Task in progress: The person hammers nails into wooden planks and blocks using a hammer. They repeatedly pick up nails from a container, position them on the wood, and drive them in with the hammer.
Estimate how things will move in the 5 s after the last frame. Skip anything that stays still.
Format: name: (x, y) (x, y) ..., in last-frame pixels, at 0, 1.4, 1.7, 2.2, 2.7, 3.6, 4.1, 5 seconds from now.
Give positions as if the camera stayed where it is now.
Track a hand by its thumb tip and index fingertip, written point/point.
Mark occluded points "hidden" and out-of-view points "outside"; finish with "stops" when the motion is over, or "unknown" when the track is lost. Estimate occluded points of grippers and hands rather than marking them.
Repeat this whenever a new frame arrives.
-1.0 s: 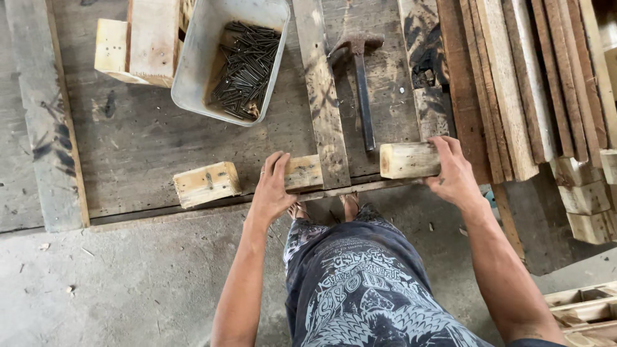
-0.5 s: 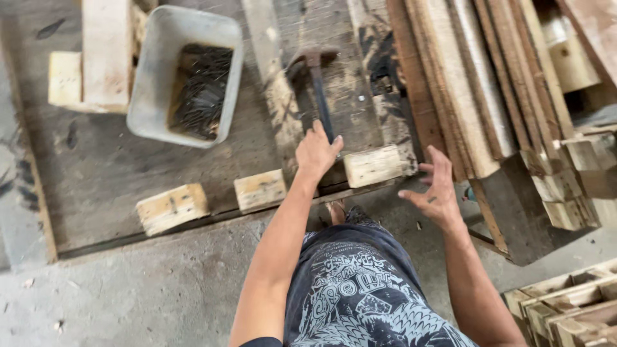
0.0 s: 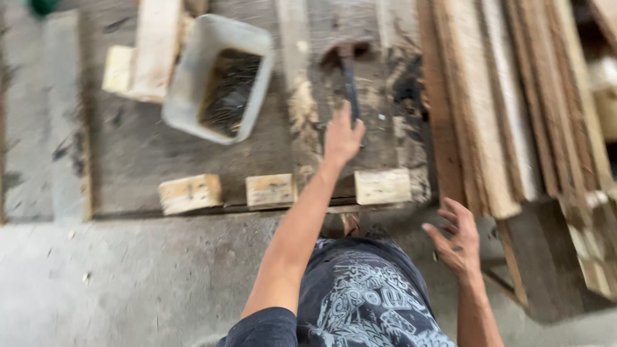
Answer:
wide wooden plank with small holes: (477, 101) (474, 60) (521, 54) (402, 80) (283, 143) (252, 176) (259, 177) (267, 192)
left hand: (360, 121)/(345, 101) (220, 218)/(178, 176) (212, 227)/(178, 214) (258, 177)/(256, 164) (216, 145)/(218, 122) (171, 186)/(209, 158) (179, 197)/(203, 177) (220, 214)/(235, 224)
right hand: (426, 226)/(448, 200) (481, 168)/(497, 156) (552, 156)/(558, 148) (478, 167)/(471, 156) (415, 153)/(407, 149) (411, 167)/(403, 152) (429, 153)/(443, 126) (423, 168)/(430, 152)

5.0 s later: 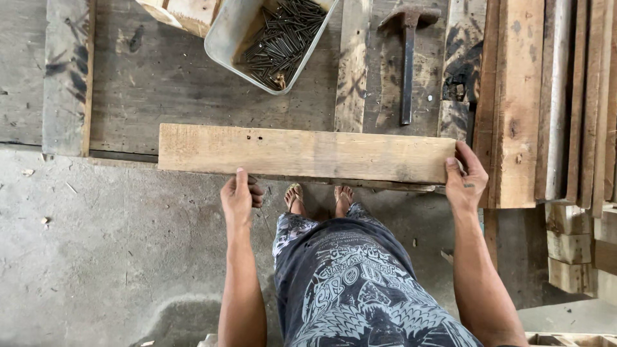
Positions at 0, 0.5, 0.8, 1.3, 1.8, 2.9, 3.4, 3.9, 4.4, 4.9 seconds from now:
wide wooden plank with small holes: (307, 153) (298, 157) (299, 158) (300, 160) (298, 158) (315, 161) stops
left hand: (238, 170)/(251, 184) (166, 173)/(142, 167) (169, 172)/(150, 163) (171, 173)/(147, 167) (380, 195)/(399, 136) (355, 192)/(385, 141) (357, 194)/(387, 141) (361, 198)/(389, 142) stops
right hand: (451, 158)/(461, 143) (451, 186)/(453, 179) (447, 189)/(452, 181) (444, 191)/(449, 183) (418, 195)/(428, 183) (404, 196)/(412, 186) (405, 195)/(413, 187) (409, 199)/(418, 189) stops

